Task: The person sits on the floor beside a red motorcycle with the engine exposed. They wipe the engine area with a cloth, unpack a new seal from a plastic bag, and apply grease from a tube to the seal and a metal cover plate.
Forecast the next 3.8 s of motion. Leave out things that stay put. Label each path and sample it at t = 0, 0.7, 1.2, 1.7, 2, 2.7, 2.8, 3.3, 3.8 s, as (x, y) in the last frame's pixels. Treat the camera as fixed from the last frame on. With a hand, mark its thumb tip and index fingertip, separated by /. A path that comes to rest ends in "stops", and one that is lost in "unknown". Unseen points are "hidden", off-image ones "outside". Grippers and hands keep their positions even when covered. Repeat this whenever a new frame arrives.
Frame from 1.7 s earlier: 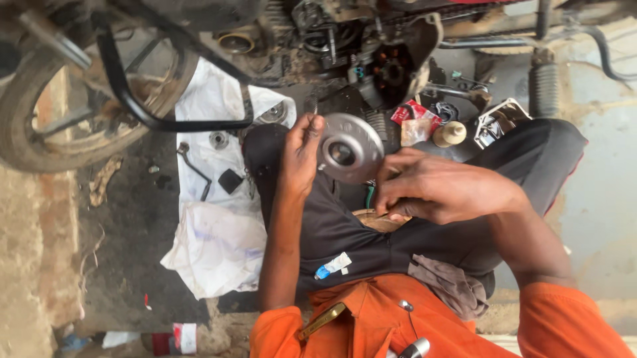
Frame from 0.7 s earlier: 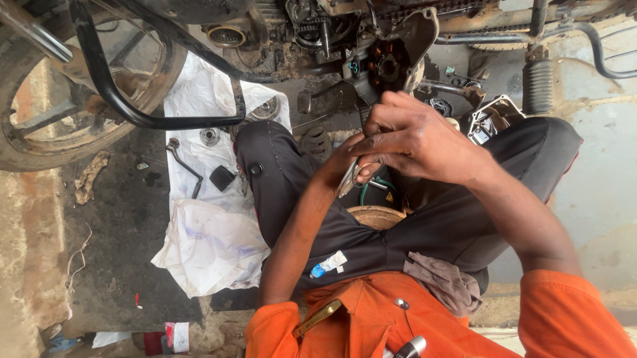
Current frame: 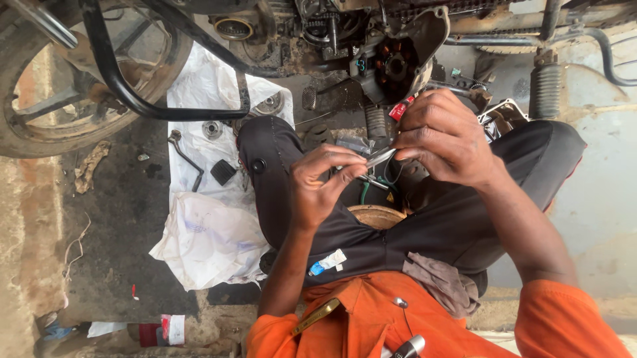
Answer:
round metal cover plate: (378, 157) (388, 152) (385, 153) (418, 149) (416, 143) (421, 142) (422, 148) (419, 148) (402, 144)
thin black rubber O-ring: (388, 167) (390, 159) (395, 159) (440, 154) (435, 152) (436, 151) (440, 153) (440, 145) hidden
left hand: (365, 166)/(362, 157) (375, 162)/(370, 153) (347, 150)/(344, 154) (356, 153)/(353, 135) (384, 168)/(381, 150) (360, 166)/(361, 133) (372, 171)/(365, 128) (371, 161)/(372, 139) (396, 152)/(406, 124)
right hand: (391, 162)/(397, 143) (401, 158)/(407, 137) (407, 155)/(416, 135) (451, 137)/(454, 124) (452, 131)/(455, 118) (454, 130)/(454, 122) (463, 128)/(455, 123) (454, 122)/(447, 118) (413, 145)/(417, 132)

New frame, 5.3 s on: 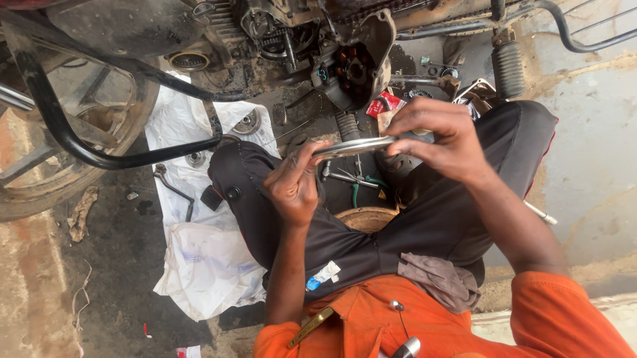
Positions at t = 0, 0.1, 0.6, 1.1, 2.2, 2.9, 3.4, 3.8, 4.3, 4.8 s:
round metal cover plate: (354, 147) (351, 148) (334, 148) (334, 150) (338, 143) (348, 173) (335, 145) (325, 148) (320, 143) (331, 214)
thin black rubber O-ring: (356, 145) (352, 146) (336, 140) (336, 137) (340, 130) (348, 151) (341, 144) (327, 148) (322, 137) (383, 199)
left hand: (319, 153)/(315, 137) (317, 154)/(313, 138) (299, 152)/(291, 138) (301, 153)/(291, 134) (304, 148)/(299, 133) (303, 164)/(316, 154) (295, 156)/(301, 138) (288, 154)/(287, 140) (285, 150)/(276, 137) (276, 217)/(288, 212)
right hand: (389, 151)/(388, 132) (393, 148)/(392, 132) (375, 160)/(377, 143) (381, 176)/(386, 158) (387, 153)/(403, 145) (407, 159)/(406, 157) (378, 149)/(379, 140) (365, 148)/(364, 142) (360, 149)/(365, 143) (373, 172)/(383, 170)

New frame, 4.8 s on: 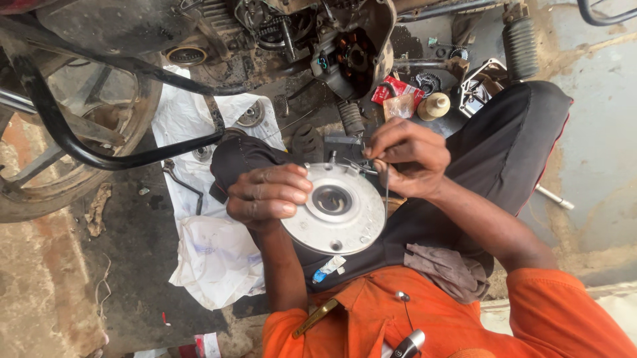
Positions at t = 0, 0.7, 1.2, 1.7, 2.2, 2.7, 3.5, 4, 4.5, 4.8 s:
round metal cover plate: (331, 206) (322, 193) (304, 174) (303, 176) (336, 188) (341, 198) (362, 220) (346, 208) (341, 209) (341, 213)
thin black rubber O-ring: (384, 189) (336, 181) (325, 173) (313, 154) (319, 158) (344, 156) (339, 161) (353, 181) (364, 200) (359, 195)
left hand: (276, 210)/(289, 205) (289, 207)/(298, 202) (302, 197)/(300, 200) (298, 204)/(297, 206) (336, 224)/(337, 227) (338, 229)/(337, 232) (355, 245)/(356, 247) (350, 241)/(353, 243) (340, 243)/(345, 245) (336, 248)/(345, 249)
right hand: (374, 162)/(385, 159) (380, 181)/(379, 169) (387, 211)/(384, 191) (366, 175)/(369, 167) (346, 134)/(339, 125) (335, 136)/(339, 126) (335, 125)/(342, 119) (358, 139)/(368, 132) (382, 172)/(378, 165) (374, 160)/(371, 157)

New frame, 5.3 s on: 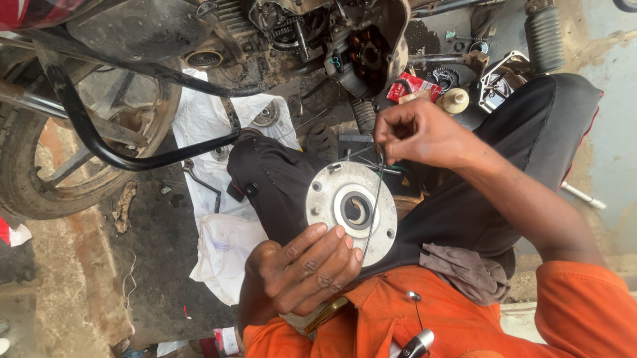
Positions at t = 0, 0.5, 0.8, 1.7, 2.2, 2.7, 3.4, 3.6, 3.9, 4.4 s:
round metal cover plate: (352, 212) (337, 189) (326, 174) (345, 132) (222, 199) (188, 271) (203, 248) (200, 237) (205, 235) (321, 166)
small blue and white tube: (343, 267) (343, 267) (343, 267) (343, 267) (343, 267) (343, 267) (342, 277) (338, 277) (342, 267) (401, 89)
left hand: (347, 252)/(356, 249) (338, 224)/(344, 227) (323, 206)/(330, 206) (318, 178)/(271, 123) (196, 237)/(214, 147) (159, 322)/(179, 242) (167, 301)/(184, 234) (160, 282)/(183, 214) (169, 268)/(184, 221) (320, 180)/(313, 167)
right hand: (385, 154)/(385, 150) (403, 205)/(395, 204) (378, 195)/(378, 201) (367, 136)/(359, 128) (348, 135)/(332, 103) (308, 209)/(286, 200) (365, 267)/(344, 256) (361, 271)/(341, 262) (354, 269)/(346, 259) (395, 94)/(402, 89)

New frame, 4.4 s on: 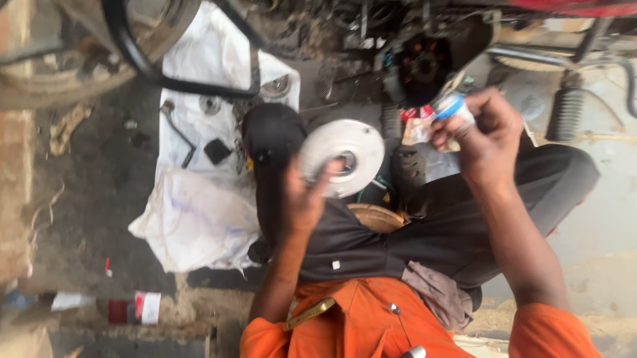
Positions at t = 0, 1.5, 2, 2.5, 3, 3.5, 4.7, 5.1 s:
round metal cover plate: (341, 159) (390, 125) (389, 125) (387, 124) (376, 125) (366, 124) (354, 122) (353, 120)
small blue and white tube: (454, 115) (475, 110) (458, 125) (460, 123) (467, 118) (459, 119) stops
left hand: (336, 172)/(332, 157) (386, 125)/(387, 112) (385, 130)/(390, 115) (378, 130)/(384, 113) (363, 130)/(366, 113) (351, 126)/(354, 109) (335, 125)/(337, 115) (335, 122)/(339, 109)
right hand: (444, 117)/(450, 116) (467, 113)/(470, 105) (447, 123)/(456, 116) (451, 121)/(457, 116) (451, 118)/(457, 113) (451, 117)/(453, 114) (445, 122)/(446, 119) (444, 121)/(445, 118)

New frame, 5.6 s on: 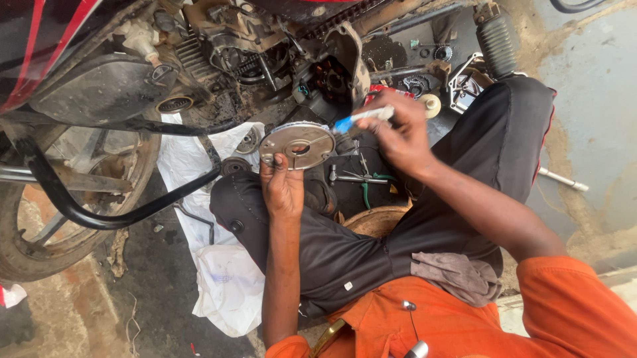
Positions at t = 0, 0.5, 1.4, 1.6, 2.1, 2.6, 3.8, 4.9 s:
round metal cover plate: (297, 146) (292, 146) (285, 147) (286, 143) (283, 137) (272, 139) (331, 165) (331, 160)
small blue and white tube: (363, 118) (359, 123) (355, 127) (355, 133) (355, 124) (343, 136) (358, 162) (365, 135)
left hand: (280, 157)/(276, 141) (275, 158)/(269, 139) (271, 156)/(269, 140) (269, 154)/(269, 139) (266, 151)/(271, 137) (259, 154)/(265, 140) (332, 165)/(325, 154) (332, 159)/(322, 155)
right hand: (360, 120)/(359, 118) (356, 124)/(357, 121) (352, 132)/(354, 127) (352, 129)/(354, 124) (347, 127)/(349, 124) (343, 131)/(341, 128) (357, 163)/(350, 151) (361, 137)/(358, 134)

